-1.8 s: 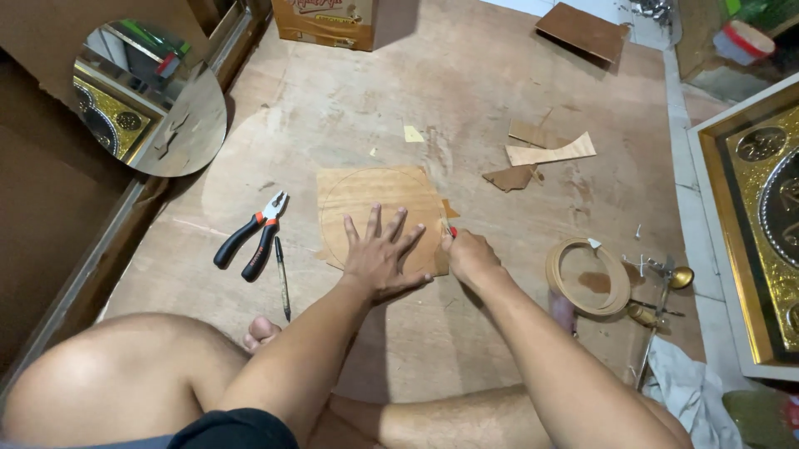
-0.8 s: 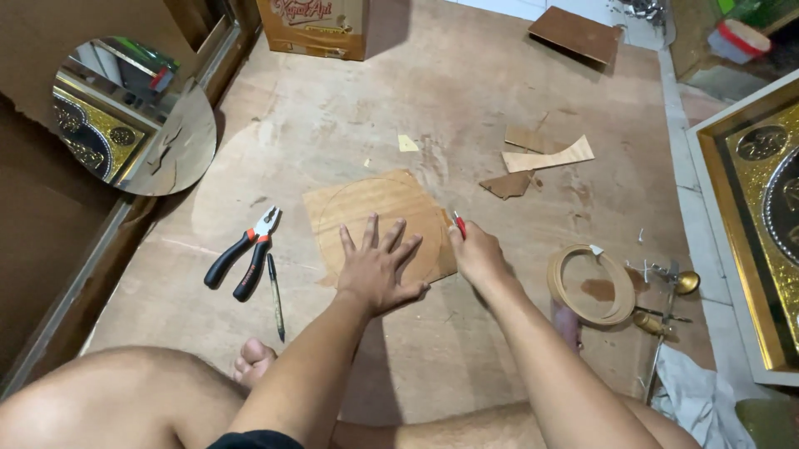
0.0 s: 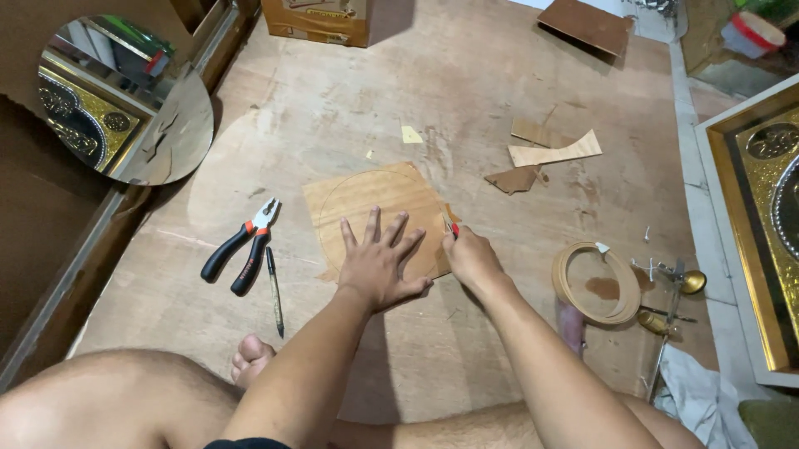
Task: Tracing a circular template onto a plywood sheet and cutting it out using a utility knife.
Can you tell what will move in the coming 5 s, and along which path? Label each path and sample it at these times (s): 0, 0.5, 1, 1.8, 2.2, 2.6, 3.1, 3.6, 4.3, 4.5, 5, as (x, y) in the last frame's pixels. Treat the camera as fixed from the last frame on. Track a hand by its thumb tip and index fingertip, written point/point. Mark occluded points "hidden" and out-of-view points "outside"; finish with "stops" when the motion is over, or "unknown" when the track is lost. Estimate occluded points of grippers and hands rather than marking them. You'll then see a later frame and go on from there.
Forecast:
red utility knife: (454, 231) (456, 232) (456, 231) (456, 233) (456, 233) (456, 240) (456, 250) (454, 236) (459, 244) (459, 248) (456, 233)
right hand: (448, 234)/(453, 244) (448, 236)/(455, 249) (449, 236)/(454, 247) (444, 238)/(460, 250) (445, 239)/(461, 251) (444, 242)/(461, 256) (447, 252)/(459, 264) (445, 241)/(459, 254) (448, 245)/(463, 259) (448, 249)/(461, 264) (446, 236)/(458, 247)

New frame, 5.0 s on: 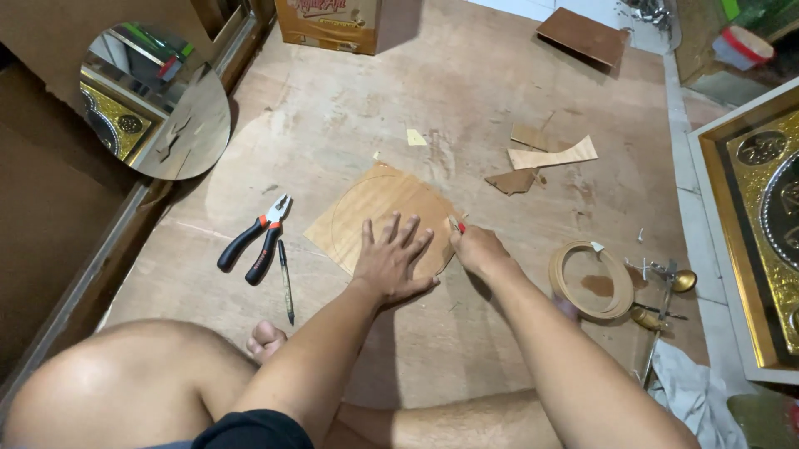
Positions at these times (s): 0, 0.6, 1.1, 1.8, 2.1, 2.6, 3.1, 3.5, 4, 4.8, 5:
plywood sheet with traced circle: (385, 229) (386, 228) (387, 231) (386, 231) (387, 230) (386, 229) (388, 231) (391, 230) (398, 226) stops
red utility knife: (461, 228) (463, 238) (464, 250) (463, 239) (463, 244) (464, 254) (461, 260) (461, 279) (484, 262) (481, 249) (481, 250)
left hand: (432, 280)/(430, 234) (433, 278)/(429, 232) (432, 279)/(429, 234) (432, 279)/(431, 238) (433, 278)/(431, 238) (431, 277)/(431, 238) (431, 279)/(432, 239) (433, 276)/(435, 236) (377, 227)/(360, 199) (435, 295)/(443, 238) (398, 287)/(403, 261)
right hand: (451, 231)/(463, 243) (453, 239)/(467, 252) (452, 250)/(465, 263) (452, 239)/(463, 254) (455, 246)/(464, 260) (449, 255)/(458, 270) (451, 265)/(459, 284) (450, 286)/(463, 294) (476, 266)/(476, 281) (473, 249)/(471, 258) (474, 249)/(471, 261)

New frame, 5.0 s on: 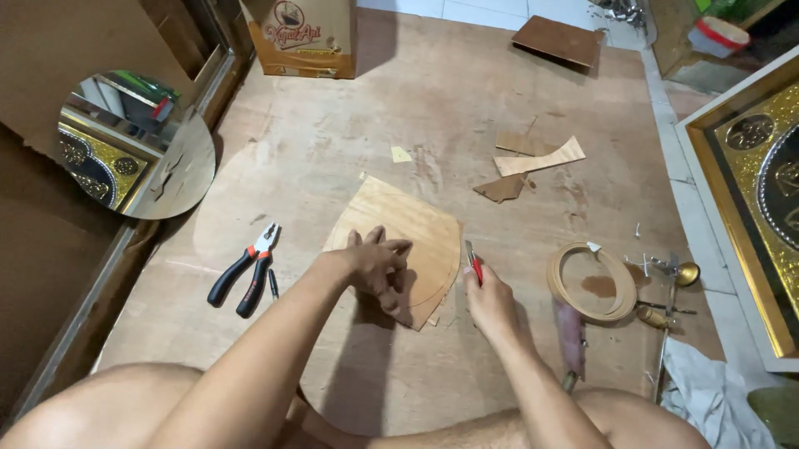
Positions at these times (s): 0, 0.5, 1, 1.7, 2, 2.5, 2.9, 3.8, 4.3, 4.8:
red utility knife: (477, 268) (474, 261) (460, 224) (459, 227) (460, 226) (463, 245) (463, 253) (455, 265) (471, 253) (468, 264)
left hand: (396, 315)/(399, 288) (411, 299)/(406, 269) (431, 304)/(428, 253) (428, 298)/(428, 251) (427, 294)/(427, 250) (427, 296)/(426, 252) (430, 293)/(427, 247) (425, 306)/(426, 257) (432, 318)/(437, 269) (435, 310)/(439, 264)
right hand: (469, 268)/(469, 280) (468, 266)/(465, 282) (454, 226)/(459, 239) (450, 234)/(462, 243) (450, 233)/(464, 243) (453, 249)/(466, 261) (454, 256)/(465, 269) (441, 271)/(452, 282) (461, 255)/(470, 263) (455, 269)/(463, 283)

